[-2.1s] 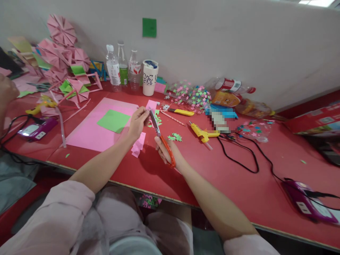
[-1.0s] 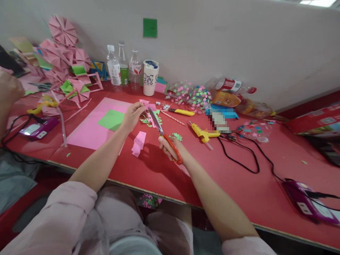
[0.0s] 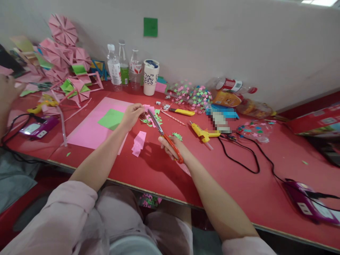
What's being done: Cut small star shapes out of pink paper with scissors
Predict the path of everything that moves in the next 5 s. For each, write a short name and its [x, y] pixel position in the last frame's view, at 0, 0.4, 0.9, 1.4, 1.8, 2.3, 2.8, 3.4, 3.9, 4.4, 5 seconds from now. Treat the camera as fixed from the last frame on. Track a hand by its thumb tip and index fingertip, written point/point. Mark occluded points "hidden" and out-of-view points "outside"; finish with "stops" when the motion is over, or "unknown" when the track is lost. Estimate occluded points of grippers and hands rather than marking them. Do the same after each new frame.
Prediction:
short pink paper piece with star cutouts: [149, 109] [148, 110] [152, 105] [148, 101] [148, 101] [147, 101] [147, 100] [146, 101] [148, 103] [153, 108] [154, 109]

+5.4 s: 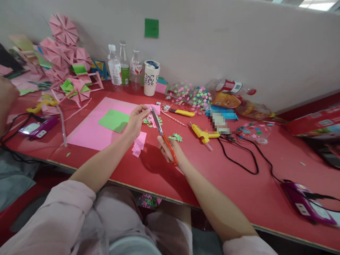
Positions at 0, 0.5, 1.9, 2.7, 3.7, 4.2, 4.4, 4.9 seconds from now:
red and yellow handled scissors: [161, 132] [162, 132] [195, 124] [182, 124] [180, 124] [180, 124] [176, 125] [179, 124]
short pink paper piece with star cutouts: [155, 110] [155, 111] [183, 122] [157, 125] stops
long pink paper strip: [140, 142] [140, 142] [140, 142] [140, 142] [142, 141] [148, 139] [157, 138] [163, 137]
bunch of pink paper strips: [137, 149] [137, 149] [137, 149] [137, 149] [133, 147] [141, 146] [148, 144] [147, 141]
left hand: [150, 111]/[148, 111] [149, 111]/[147, 113] [161, 131]/[161, 133] [148, 120]/[147, 113] [132, 143]/[138, 136] [145, 139]/[152, 133] [154, 137]/[160, 128] [165, 138]/[165, 138]
right hand: [155, 136]/[161, 147] [156, 135]/[162, 147] [179, 128]/[183, 133] [170, 129]/[174, 135] [168, 130]/[172, 135] [169, 130]/[172, 135] [166, 132]/[170, 138] [166, 131]/[170, 137]

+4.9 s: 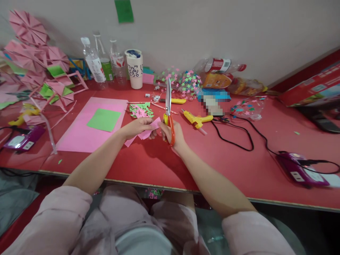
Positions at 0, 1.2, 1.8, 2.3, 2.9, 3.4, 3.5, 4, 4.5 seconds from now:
red and yellow handled scissors: [168, 113] [156, 123] [154, 124] [153, 124] [159, 117] [153, 123] [152, 124] [149, 127] [149, 127]
long pink paper strip: [150, 128] [127, 100] [129, 100] [130, 100] [136, 95] [121, 99] [122, 99] [115, 102] [114, 101]
left hand: [156, 129]/[156, 129] [133, 99]/[132, 104] [137, 101]/[136, 106] [138, 100]/[137, 105] [144, 107]/[144, 106] [136, 102]/[137, 106] [138, 104]/[136, 104] [130, 100]/[132, 112] [130, 100]/[131, 112]
right hand: [156, 122]/[161, 128] [147, 129]/[160, 136] [147, 130]/[154, 137] [148, 125]/[154, 137] [156, 119]/[156, 133] [149, 125]/[151, 138] [147, 126]/[151, 139] [143, 132]/[150, 142] [143, 129]/[151, 141]

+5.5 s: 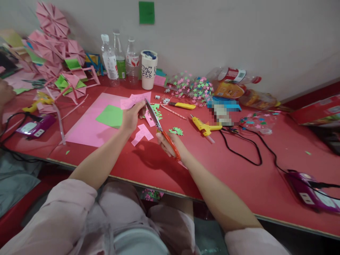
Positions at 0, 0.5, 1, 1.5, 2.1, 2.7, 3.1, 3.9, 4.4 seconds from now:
long pink paper strip: [136, 100] [136, 100] [143, 98] [144, 100] [145, 100] [146, 100] [149, 98] [149, 98] [153, 101]
left hand: [143, 99]/[143, 109] [144, 99]/[144, 110] [136, 92]/[136, 91] [148, 102]/[145, 104] [146, 103]/[144, 104] [146, 103]/[144, 104] [151, 100]/[148, 107] [152, 99]/[150, 109] [155, 102]/[154, 111]
right hand: [153, 132]/[161, 143] [153, 133]/[161, 143] [158, 129]/[167, 139] [158, 131]/[166, 139] [159, 130]/[165, 142] [158, 130]/[166, 141] [158, 129]/[164, 140] [156, 129]/[161, 142] [159, 127]/[161, 141]

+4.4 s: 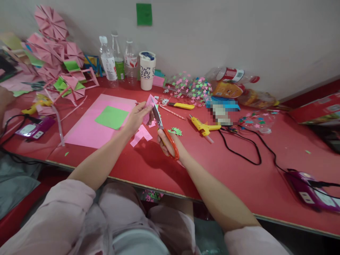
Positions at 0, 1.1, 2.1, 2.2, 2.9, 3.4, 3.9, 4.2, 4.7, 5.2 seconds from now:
long pink paper strip: [151, 102] [153, 100] [135, 96] [134, 95] [135, 93] [134, 92] [135, 92] [135, 93] [135, 93] [132, 95]
left hand: [154, 103]/[152, 112] [151, 109]/[148, 105] [144, 100]/[143, 104] [143, 100]/[142, 105] [144, 102]/[143, 106] [144, 102]/[142, 106] [144, 103]/[140, 107] [144, 103]/[140, 107] [144, 103]/[140, 107] [141, 101]/[140, 107]

